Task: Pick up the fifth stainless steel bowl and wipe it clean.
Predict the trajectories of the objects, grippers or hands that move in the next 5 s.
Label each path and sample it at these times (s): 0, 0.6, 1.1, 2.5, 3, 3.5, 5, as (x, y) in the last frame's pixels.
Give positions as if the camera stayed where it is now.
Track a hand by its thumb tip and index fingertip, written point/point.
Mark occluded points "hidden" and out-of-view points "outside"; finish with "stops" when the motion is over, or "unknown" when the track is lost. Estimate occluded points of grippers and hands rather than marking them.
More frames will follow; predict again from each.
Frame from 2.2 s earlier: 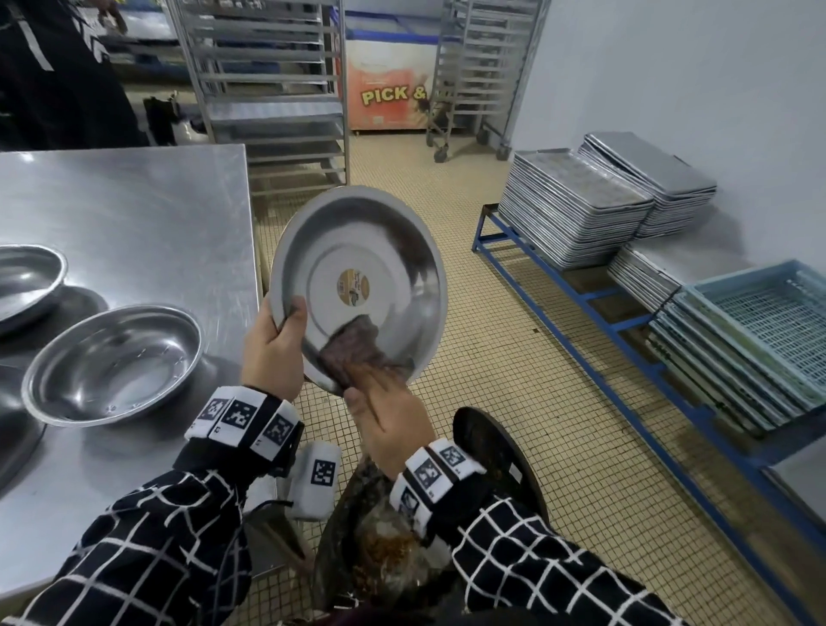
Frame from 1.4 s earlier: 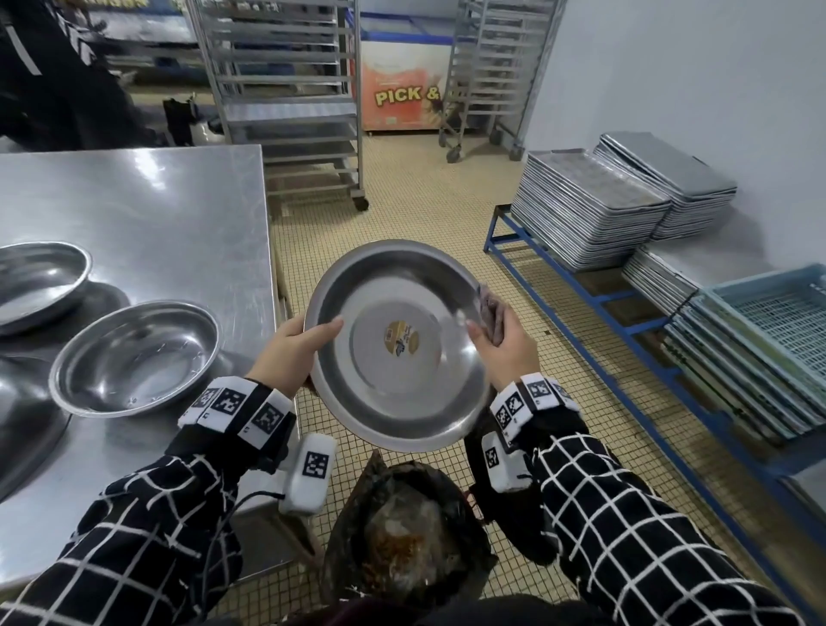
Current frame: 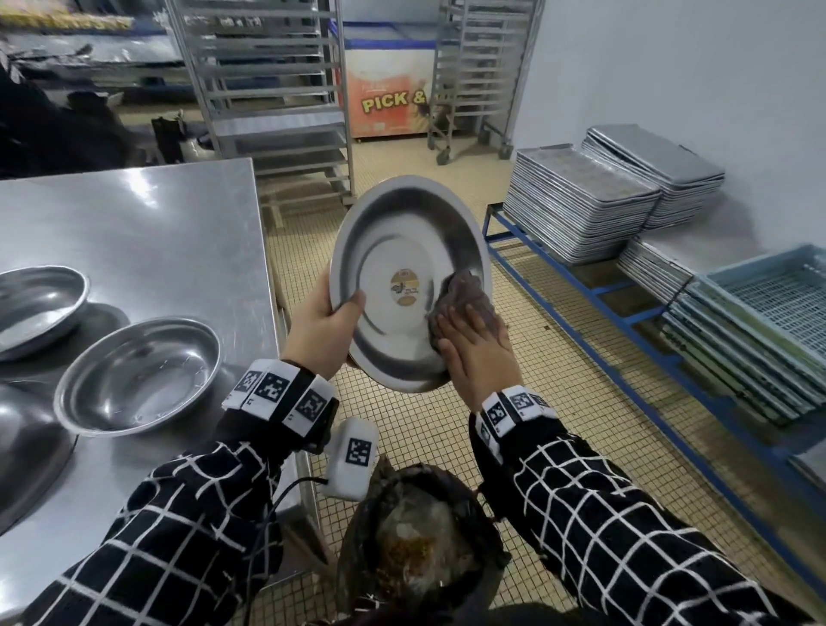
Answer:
shallow steel bowl with sticker inside: (409, 284) (394, 266) (402, 336) (391, 300) (383, 269) (397, 320) (398, 300)
grayish-purple cleaning cloth: (460, 303) (442, 324) (498, 312) (446, 313) (404, 332) (481, 275) (496, 314)
left hand: (357, 288)/(363, 264) (340, 278)/(345, 265) (339, 321)/(344, 310) (339, 292)/(353, 279) (329, 285)/(338, 278) (334, 311)/(343, 304) (347, 316)/(352, 316)
right hand: (440, 341)/(434, 321) (430, 362)/(427, 333) (480, 321)/(485, 315) (437, 345)/(426, 330) (410, 353)/(390, 340) (481, 283)/(486, 257) (485, 302)/(486, 310)

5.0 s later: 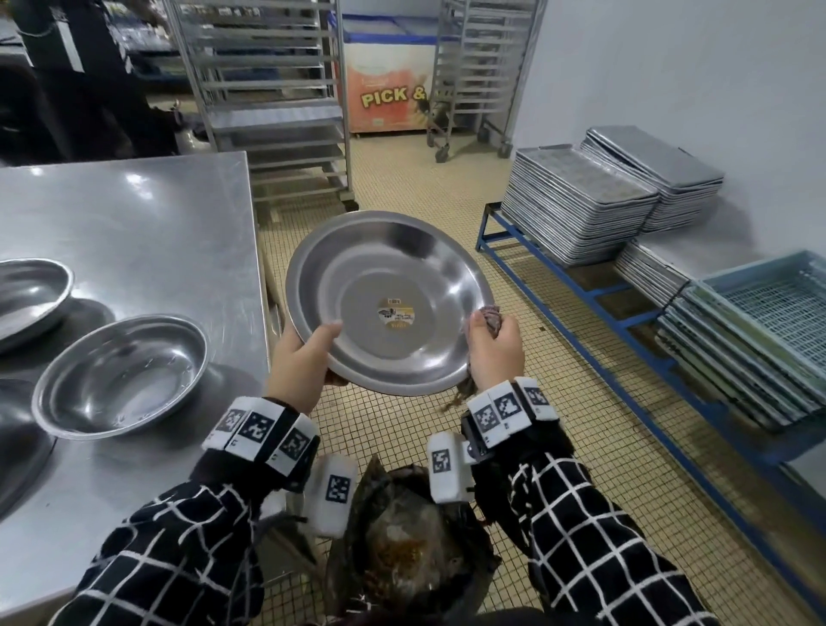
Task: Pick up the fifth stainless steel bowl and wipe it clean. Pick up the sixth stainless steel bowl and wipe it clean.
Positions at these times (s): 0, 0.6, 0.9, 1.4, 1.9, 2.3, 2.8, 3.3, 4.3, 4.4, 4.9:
shallow steel bowl with sticker inside: (390, 303) (383, 295) (393, 312) (393, 316) (406, 317) (404, 288) (404, 303) (367, 279) (125, 247) (130, 247) (145, 260)
grayish-purple cleaning cloth: (490, 320) (482, 317) (491, 320) (498, 304) (508, 294) (505, 298) (506, 295) (454, 309) (211, 238) (213, 237) (219, 242)
left hand: (336, 320)/(342, 320) (324, 317)/(345, 327) (346, 318)/(359, 338) (323, 307)/(333, 313) (345, 286)/(359, 297) (342, 306)/(361, 313) (332, 286)/(360, 301) (327, 321)/(345, 326) (55, 282)/(56, 280) (67, 281)/(61, 282) (101, 294)/(82, 302)
right hand: (479, 307)/(480, 315) (462, 316)/(476, 314) (474, 322)/(484, 318) (483, 303)/(489, 305) (495, 291)/(494, 298) (490, 294)/(496, 295) (489, 291)/(487, 298) (436, 303)/(452, 300) (199, 243)/(211, 245) (202, 244)/(210, 246) (211, 248)/(219, 255)

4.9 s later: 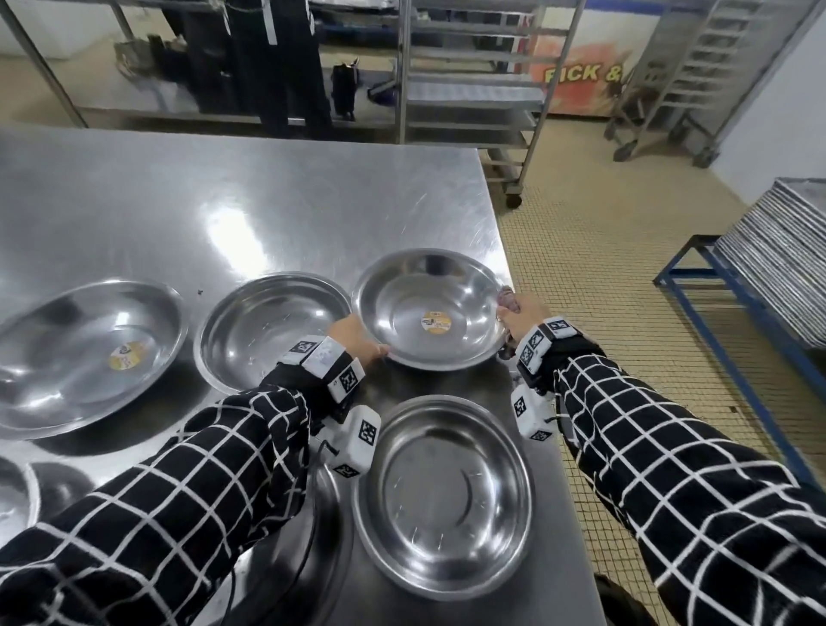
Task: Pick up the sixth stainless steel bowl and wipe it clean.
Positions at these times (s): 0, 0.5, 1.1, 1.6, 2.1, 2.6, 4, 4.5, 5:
deep steel bowl with label on base: (265, 555) (265, 555) (265, 555) (222, 565) outside outside (686, 518) (672, 471) (712, 493)
grayish-purple cleaning cloth: (507, 301) (511, 292) (319, 392) (241, 474) outside outside outside outside outside
left hand: (388, 348)/(371, 355) (380, 343)/(368, 344) (136, 508)/(102, 471) outside outside outside (658, 518)/(630, 517) (656, 455)/(647, 455) (720, 477)/(720, 493)
right hand: (499, 307)/(498, 313) (506, 295)/(510, 284) (319, 381)/(300, 354) (238, 481)/(233, 470) outside outside outside outside outside

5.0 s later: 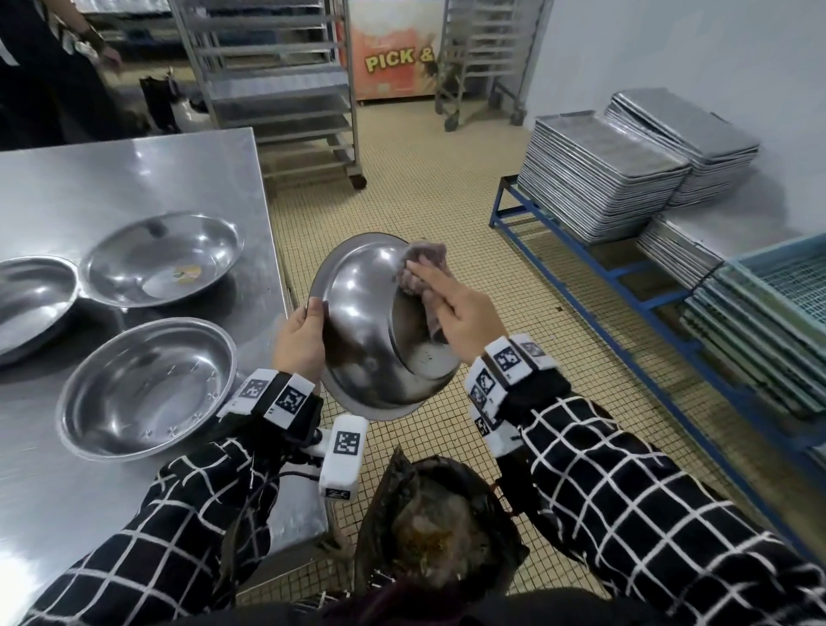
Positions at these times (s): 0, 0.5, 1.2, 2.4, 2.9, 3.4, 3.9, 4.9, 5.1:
deep steel bowl with label on base: (383, 327) (373, 306) (401, 309) (409, 314) (403, 322) (427, 366) (419, 364) (442, 389) (431, 386)
grayish-purple cleaning cloth: (425, 274) (466, 362) (474, 334) (468, 243) (476, 380) (480, 288) (473, 294) (489, 321) (474, 298)
left hand: (319, 294)/(341, 311) (315, 282)/(337, 294) (331, 273)/(356, 288) (351, 277)/(372, 287) (349, 290)/(366, 302) (385, 301)/(398, 319) (398, 300)/(400, 332) (412, 319)/(414, 335) (400, 311)/(402, 330)
right hand: (427, 293)/(414, 260) (474, 354)/(464, 328) (473, 339)/(489, 302) (468, 251)/(470, 224) (498, 344)/(496, 340) (474, 302)/(466, 292) (451, 319)/(460, 292) (493, 320)/(481, 316) (463, 319)/(468, 294)

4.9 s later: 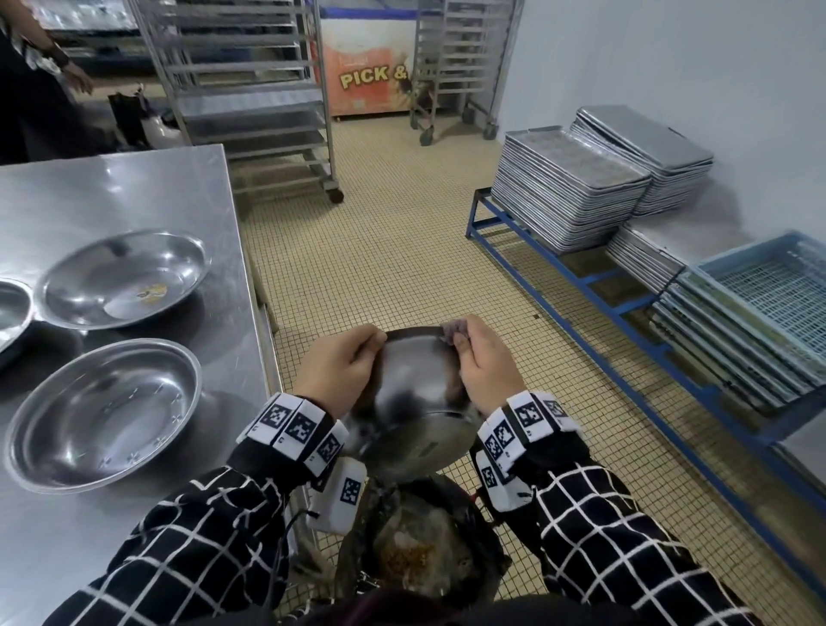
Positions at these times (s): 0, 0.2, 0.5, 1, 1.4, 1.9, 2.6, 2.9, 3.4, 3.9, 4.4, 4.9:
deep steel bowl with label on base: (410, 403) (399, 400) (394, 387) (390, 383) (412, 390) (418, 413) (408, 383) (392, 371) (414, 373) (424, 401) (400, 388) (397, 377)
grayish-purple cleaning cloth: (456, 333) (438, 311) (442, 320) (430, 312) (489, 345) (447, 340) (473, 328) (435, 310) (503, 341) (465, 323) (433, 329) (451, 318)
left hand: (378, 334)/(381, 349) (366, 326)/(369, 344) (363, 314)/(358, 345) (383, 312)/(383, 335) (355, 321)/(358, 348) (406, 348)/(409, 343) (366, 313)/(367, 345) (377, 300)/(380, 333) (355, 301)/(358, 333) (393, 331)/(395, 322) (372, 317)/(369, 352) (366, 301)/(356, 341)
right hand: (459, 331)/(448, 328) (428, 332)/(433, 307) (440, 334)/(437, 323) (414, 344)/(425, 305) (491, 344)/(476, 336) (448, 345)/(443, 344) (477, 336)/(468, 324) (415, 347)/(421, 310) (500, 334)/(490, 331) (466, 331)/(458, 329) (421, 343)/(439, 301) (455, 323)/(443, 322)

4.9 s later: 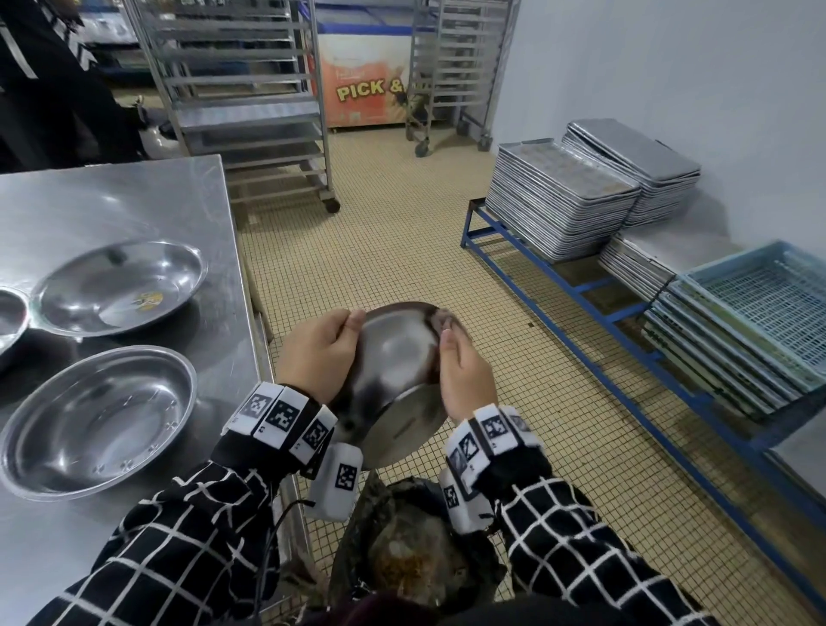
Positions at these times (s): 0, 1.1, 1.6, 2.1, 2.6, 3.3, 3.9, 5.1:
deep steel bowl with label on base: (390, 382) (415, 411) (383, 387) (382, 377) (386, 373) (399, 411) (386, 391) (406, 396)
grayish-purple cleaning cloth: (443, 324) (468, 336) (412, 317) (441, 317) (461, 337) (431, 335) (442, 330) (454, 327)
left hand: (359, 308)/(349, 347) (385, 348)/(385, 336) (361, 324)/(359, 351) (339, 313)/(336, 346) (339, 308)/(348, 335) (364, 359)/(363, 376) (337, 330)/(336, 359) (371, 335)/(371, 334)
right hand: (447, 329)/(436, 329) (466, 338)/(458, 337) (400, 351)/(396, 316) (432, 330)/(426, 313) (466, 341)/(451, 332) (434, 337)/(427, 328) (451, 332)/(437, 338) (452, 327)/(442, 327)

